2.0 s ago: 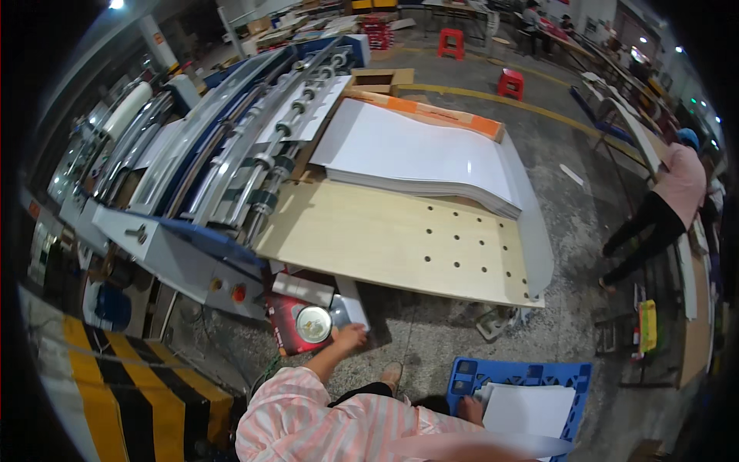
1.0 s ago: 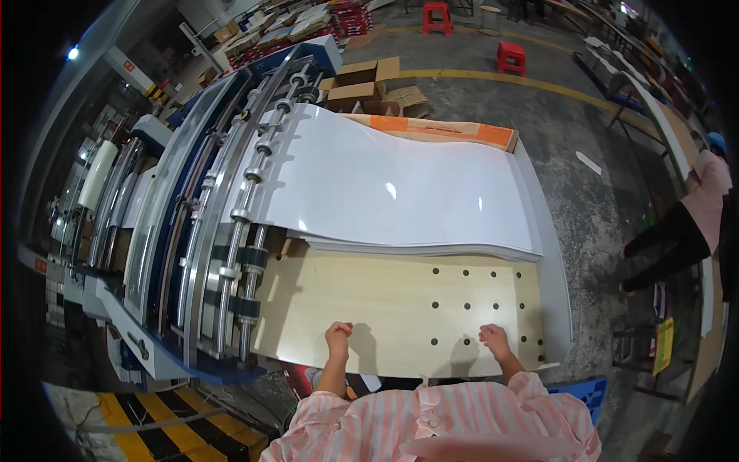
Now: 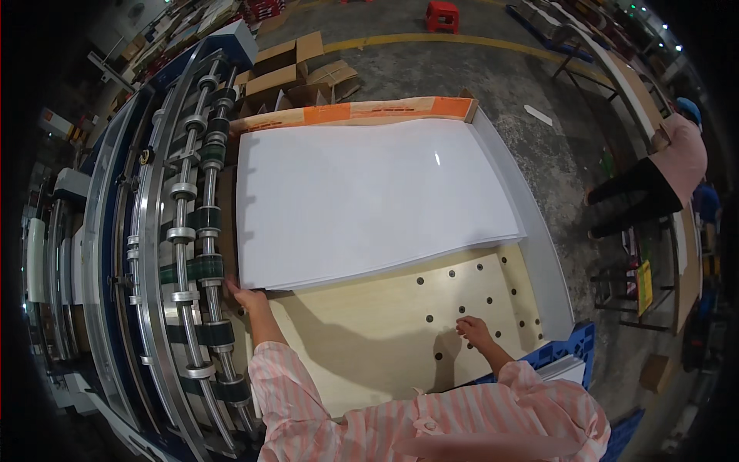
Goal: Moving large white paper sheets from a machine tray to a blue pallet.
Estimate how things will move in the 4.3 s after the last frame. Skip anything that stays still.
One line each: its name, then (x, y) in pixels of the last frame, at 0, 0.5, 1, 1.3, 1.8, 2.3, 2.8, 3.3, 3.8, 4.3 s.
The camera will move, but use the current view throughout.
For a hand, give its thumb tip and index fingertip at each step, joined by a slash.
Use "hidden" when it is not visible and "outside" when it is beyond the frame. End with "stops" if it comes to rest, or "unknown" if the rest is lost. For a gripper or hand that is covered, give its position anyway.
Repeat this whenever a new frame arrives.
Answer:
stack of large white paper sheets: (375, 200) (375, 200) (375, 200) (375, 200) (375, 200) (375, 200) (375, 200) (375, 200) (391, 204) (385, 227)
left hand: (229, 280)/(234, 269) (274, 266)/(273, 261) (268, 274)/(266, 277) (263, 267)/(261, 267) (268, 264)/(273, 262) (270, 260)/(270, 256) (252, 277)/(260, 269) (251, 275)/(265, 264) (280, 252)/(282, 255) (281, 297)/(276, 289)
right hand: (463, 324)/(460, 324) (467, 316)/(464, 317) (497, 242)/(494, 244) (481, 281)/(479, 281) (471, 317)/(469, 318) (459, 328)/(456, 328) (461, 327)/(457, 327) (462, 326)/(459, 327) (461, 325)/(458, 329) (486, 251)/(474, 252)

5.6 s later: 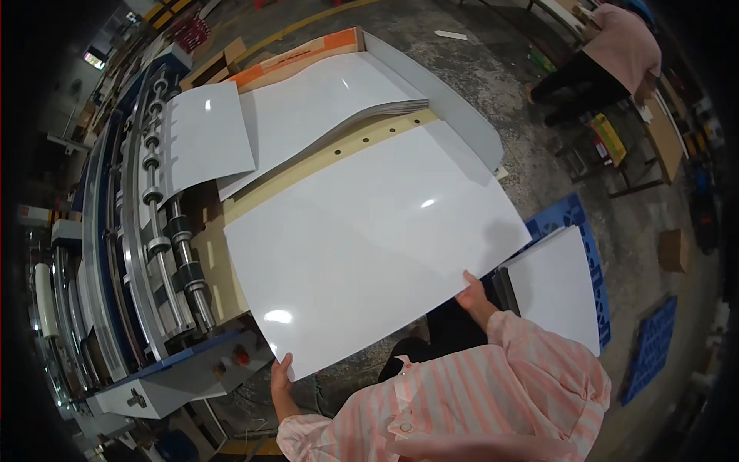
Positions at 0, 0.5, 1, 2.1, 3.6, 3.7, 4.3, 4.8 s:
stack of large white paper sheets: (375, 243) (378, 220) (395, 198) (570, 382) (570, 298) (570, 300) (564, 282) (475, 163)
left hand: (290, 357)/(289, 352) (246, 319)/(249, 321) (242, 326)/(249, 325) (408, 268)/(408, 264) (496, 289)/(489, 287) (497, 297)/(495, 297) (505, 301)/(504, 300) (477, 332)/(468, 325)
right hand: (466, 272)/(459, 269) (461, 278)/(463, 279) (498, 184)/(493, 193) (577, 420)/(568, 418) (585, 313)/(593, 313) (587, 301)/(595, 299) (581, 262)/(587, 263) (518, 348)/(522, 335)

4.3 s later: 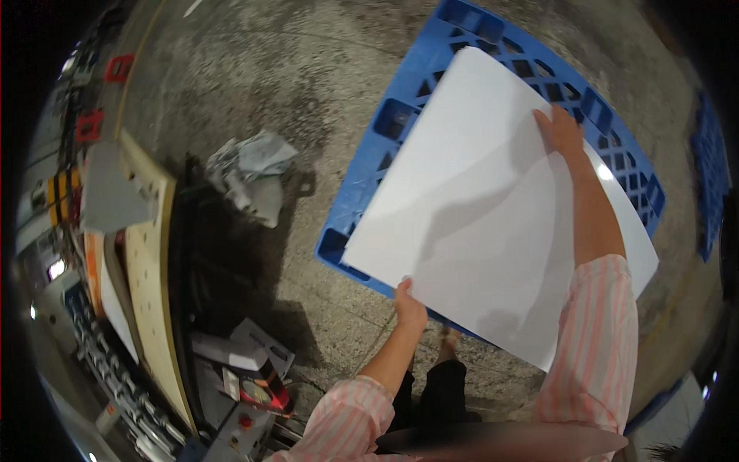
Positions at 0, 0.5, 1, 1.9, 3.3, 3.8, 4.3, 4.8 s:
stack of large white paper sheets: (491, 214) (548, 183) stops
stack of large white paper sheets: (115, 306) (115, 306) (115, 306) (115, 306) (115, 306) (115, 306) (104, 289) (117, 286)
left hand: (409, 280)/(416, 271) (371, 357)/(363, 345) (298, 407)/(301, 401) (164, 367)/(166, 363) (150, 345)/(154, 345) (143, 353)/(145, 349) (136, 337)/(143, 333) (133, 355)/(136, 352)
right hand: (540, 113)/(558, 105) (432, 382)/(433, 360) (379, 362)/(397, 361) (126, 270)/(137, 270) (145, 291)/(154, 292) (152, 296)/(160, 296) (148, 294)/(156, 293) (119, 235)/(129, 233)

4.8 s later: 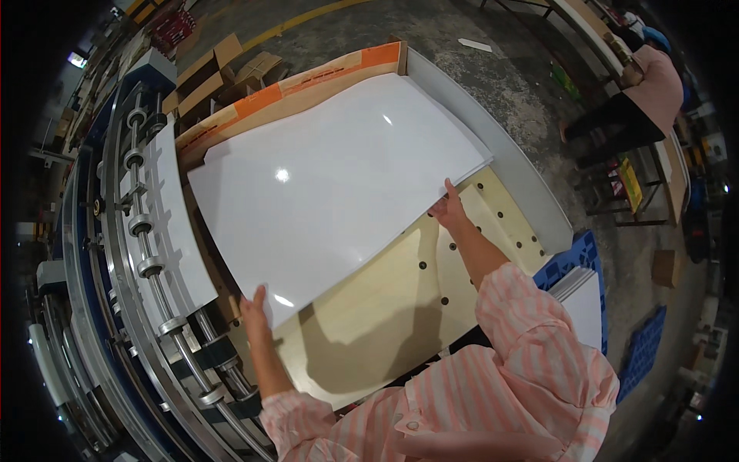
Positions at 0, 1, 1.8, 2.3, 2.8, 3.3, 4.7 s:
stack of large white paper sheets: (335, 191) (440, 328) (435, 313) (449, 343) (516, 413) (562, 416) (567, 345)
left hand: (261, 288)/(253, 283) (355, 439)/(346, 433) (302, 408)/(298, 403) (303, 424)/(304, 415) (340, 426)/(336, 413) (535, 351)/(527, 344) (531, 346)/(529, 336)
right hand: (445, 183)/(437, 186) (513, 352)/(506, 349) (546, 290)/(553, 287) (556, 275)/(550, 277) (592, 400)/(583, 400) (582, 447)/(578, 445) (547, 393)/(552, 391)

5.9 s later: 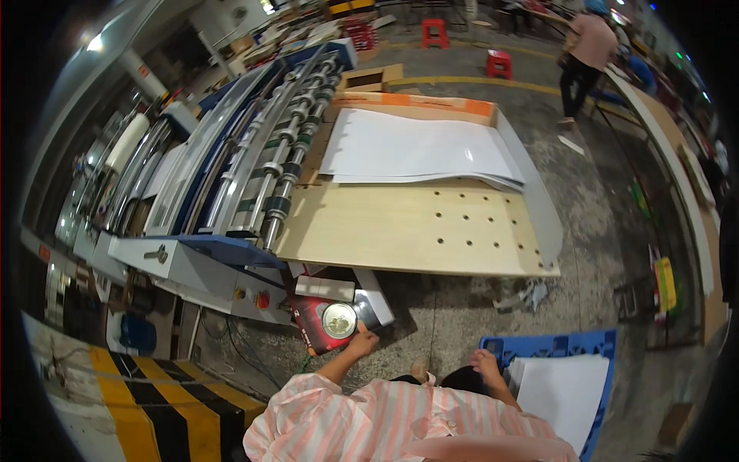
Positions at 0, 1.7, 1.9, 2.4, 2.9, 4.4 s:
left hand: (378, 339)/(377, 340) (284, 199)/(282, 199) (332, 200)/(333, 202) (329, 179)/(330, 179) (348, 187)/(337, 171) (355, 226)/(344, 214)
right hand: (477, 353)/(474, 354) (470, 211)/(468, 216) (483, 214)/(480, 219) (485, 207)/(483, 212) (539, 201)/(548, 191) (558, 211)/(563, 219)

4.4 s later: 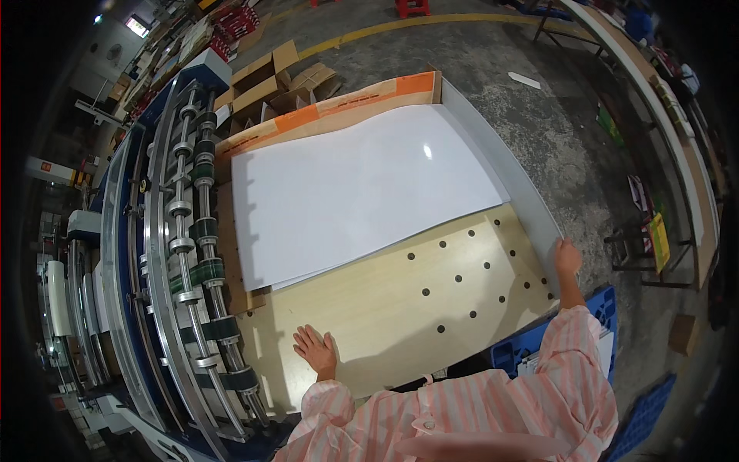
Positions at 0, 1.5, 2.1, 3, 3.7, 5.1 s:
left hand: (326, 336)/(307, 328) (275, 286)/(274, 283) (272, 286)/(273, 284) (273, 278)/(269, 278) (269, 278)/(275, 274) (272, 264)/(273, 262)
right hand: (561, 240)/(566, 246) (565, 247)/(570, 251) (565, 253)/(570, 258) (560, 253)/(569, 255) (561, 251)/(569, 254) (460, 238)/(457, 240)

